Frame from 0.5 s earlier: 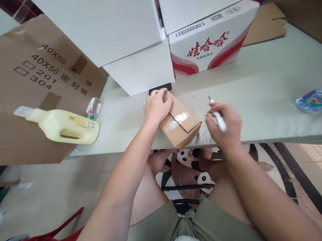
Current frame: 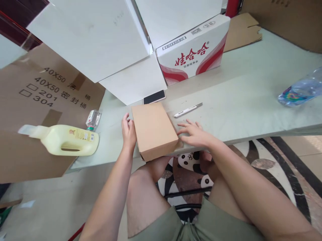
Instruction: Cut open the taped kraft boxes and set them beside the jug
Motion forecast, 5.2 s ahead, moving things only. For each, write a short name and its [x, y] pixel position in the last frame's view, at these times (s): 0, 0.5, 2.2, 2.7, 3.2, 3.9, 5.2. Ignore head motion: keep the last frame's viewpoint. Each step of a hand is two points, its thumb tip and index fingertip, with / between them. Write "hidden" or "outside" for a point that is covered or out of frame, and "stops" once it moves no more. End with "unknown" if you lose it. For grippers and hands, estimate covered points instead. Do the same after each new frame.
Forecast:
small taped kraft box: [154, 130] [148, 125] [141, 148] [168, 143] hidden hidden hidden
small taped kraft box: hidden hidden [101, 96] [101, 96] [101, 96] [101, 96] [105, 102]
left hand: [131, 119]/[131, 115] [131, 145]/[134, 145] [113, 149]/[117, 148] [108, 148]/[120, 146] [145, 138]/[147, 136] [148, 139]/[148, 137] [122, 131]/[122, 133]
right hand: [182, 138]/[176, 135] [165, 143]/[161, 121] [173, 132]/[174, 130] [212, 136]/[217, 143] unknown

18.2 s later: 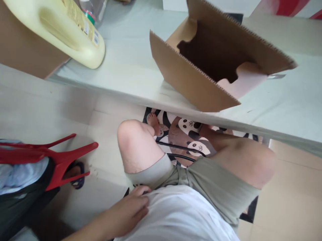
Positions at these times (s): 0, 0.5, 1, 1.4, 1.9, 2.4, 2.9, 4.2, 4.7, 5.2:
white utility knife: [273, 77] [273, 77] [273, 77] [273, 77] [273, 77] [273, 77] [273, 77] hidden [240, 107] [226, 113]
small taped kraft box: [214, 60] [214, 60] [214, 60] [208, 67] [203, 80] [184, 34] [212, 58] [206, 59] stops

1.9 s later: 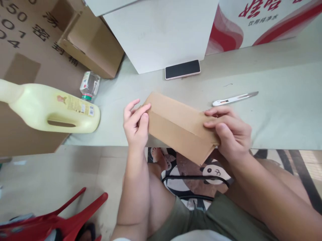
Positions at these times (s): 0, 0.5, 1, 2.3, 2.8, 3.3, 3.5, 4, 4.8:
white utility knife: [234, 99] [234, 99] [234, 99] hidden [221, 154] [210, 164] [210, 164] [201, 152] [228, 160]
small taped kraft box: [181, 129] [154, 96] [184, 105] [177, 110] [176, 109] [176, 109] [176, 108] [174, 107] [179, 108]
left hand: [146, 113]/[147, 105] [119, 115]/[125, 105] [173, 127]/[170, 124] [169, 130]/[172, 111] [169, 132]/[173, 112] [168, 132]/[173, 112] [169, 131]/[173, 111] [169, 129]/[173, 111] [172, 125]/[176, 110]
right hand: [219, 124]/[204, 128] [203, 137]/[186, 120] [222, 128]/[211, 116] unknown

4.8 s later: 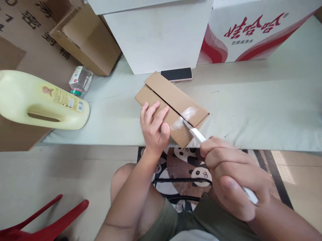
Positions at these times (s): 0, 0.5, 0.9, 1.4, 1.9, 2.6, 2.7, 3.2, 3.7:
white utility knife: [211, 151] [255, 134] [224, 114] stops
small taped kraft box: [172, 108] [162, 111] [169, 94] [175, 98] [166, 104] [171, 103] [172, 103] [174, 112] [155, 121]
left hand: [164, 123]/[169, 109] [151, 127]/[155, 111] [133, 113]/[144, 109] [150, 109]/[152, 113] [150, 117]/[142, 114] [145, 121]/[140, 112] [148, 121]/[145, 116] [132, 116]/[133, 116] [124, 115]/[129, 116]
right hand: [221, 176]/[221, 193] [233, 150]/[236, 163] [192, 127]/[192, 117] [187, 121]/[188, 111] [179, 127]/[183, 120] [202, 113]/[200, 114] [205, 112]/[201, 116] [217, 111]/[209, 110] [200, 120]/[198, 116]

